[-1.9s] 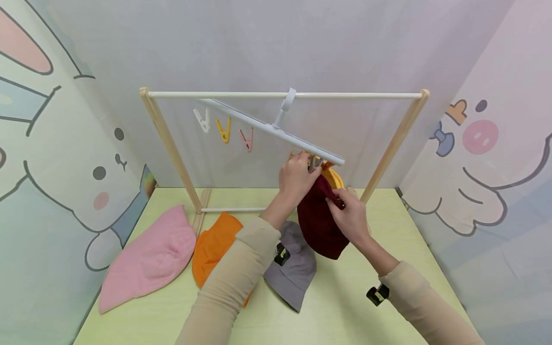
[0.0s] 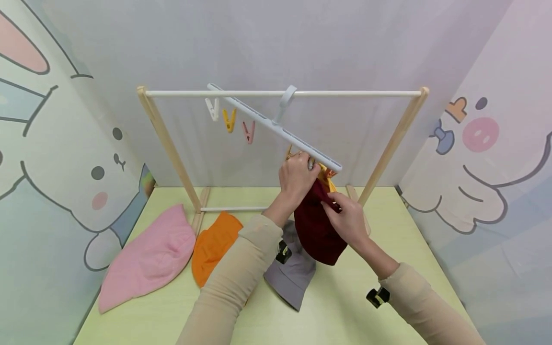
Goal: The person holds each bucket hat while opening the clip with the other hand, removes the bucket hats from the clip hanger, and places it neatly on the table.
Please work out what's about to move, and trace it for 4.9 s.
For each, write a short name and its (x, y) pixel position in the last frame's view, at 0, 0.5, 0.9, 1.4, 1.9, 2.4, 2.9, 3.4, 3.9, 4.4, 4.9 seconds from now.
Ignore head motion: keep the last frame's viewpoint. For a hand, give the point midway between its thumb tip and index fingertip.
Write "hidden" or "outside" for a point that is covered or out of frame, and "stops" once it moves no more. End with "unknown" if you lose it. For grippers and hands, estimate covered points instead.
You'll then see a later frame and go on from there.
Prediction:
maroon bucket hat: (319, 224) (321, 227) (323, 229) (324, 230) (329, 231) (335, 236) (340, 241) (343, 249) (343, 253) stops
pale blue clip hanger: (276, 127) (276, 127) (276, 128) (267, 130) stops
right hand: (325, 202) (328, 205) (332, 209) (337, 211) (344, 213) (351, 217) (356, 220) (355, 225) (355, 226) (358, 228) (362, 232)

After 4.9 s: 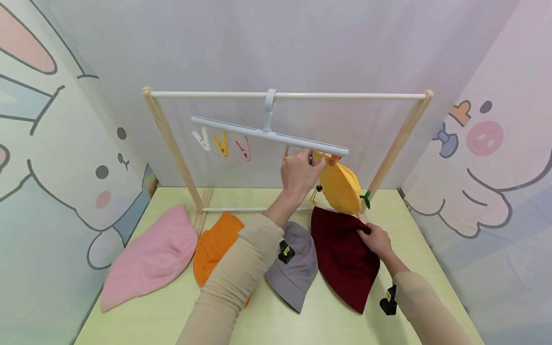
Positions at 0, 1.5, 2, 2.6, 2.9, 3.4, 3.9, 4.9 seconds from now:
maroon bucket hat: (346, 258) (346, 261) (347, 264) (345, 271) stops
yellow bucket hat with green sprout: (341, 188) (341, 188) (341, 188) (341, 188) (341, 188) (341, 188) (341, 188) (317, 207)
right hand: (364, 234) (370, 238) (370, 237) (368, 229) (365, 222) (359, 216) (346, 216) (325, 216)

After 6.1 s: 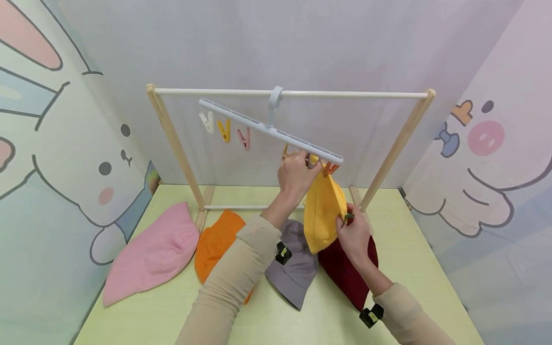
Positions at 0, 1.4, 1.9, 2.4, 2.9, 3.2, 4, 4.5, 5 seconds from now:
yellow bucket hat with green sprout: (324, 210) (336, 214) (336, 215) (335, 217) (334, 223) (330, 228) (330, 233) stops
left hand: (315, 163) (314, 164) (311, 163) (322, 173) (329, 174) (331, 175) (331, 176) (329, 178) (324, 178)
right hand: (344, 212) (356, 213) (356, 214) (353, 216) (347, 218) (343, 221) (339, 226) stops

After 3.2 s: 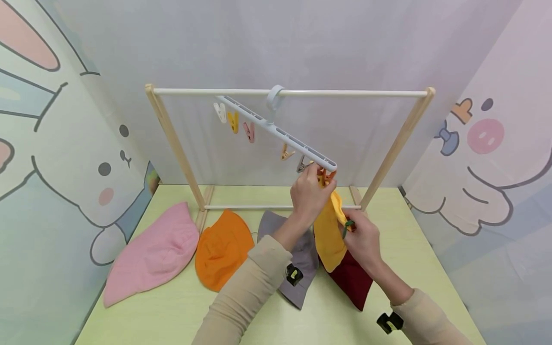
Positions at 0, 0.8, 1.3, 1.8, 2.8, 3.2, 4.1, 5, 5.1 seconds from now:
yellow bucket hat with green sprout: (329, 227) (329, 233) (329, 234) (329, 236) (337, 241) (346, 234) (385, 215) (422, 215) (426, 215)
pale blue clip hanger: (273, 128) (274, 129) (274, 128) (273, 127) (276, 128) (277, 129) (280, 129) stops
left hand: (330, 175) (330, 175) (328, 177) (323, 177) (330, 177) (335, 178) (343, 174) (348, 170) (349, 170)
right hand: (342, 220) (339, 225) (339, 225) (341, 226) (352, 227) (365, 221) (415, 213) (460, 214) (464, 214)

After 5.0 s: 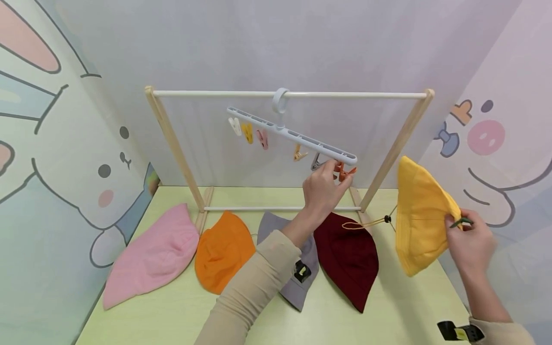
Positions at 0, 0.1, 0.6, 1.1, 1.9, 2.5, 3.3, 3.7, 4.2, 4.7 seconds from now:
yellow bucket hat with green sprout: (423, 217) (426, 216) (438, 219) (439, 229) (428, 239) (422, 247) (402, 239) (406, 245) (412, 250) (413, 250)
left hand: (348, 172) (349, 171) (349, 171) (347, 171) (336, 175) (309, 187) (277, 199) (270, 206) (256, 213) (240, 214)
right hand: (460, 216) (464, 215) (478, 215) (475, 224) (457, 233) (443, 238) (412, 241) (405, 246) (398, 255) (393, 259)

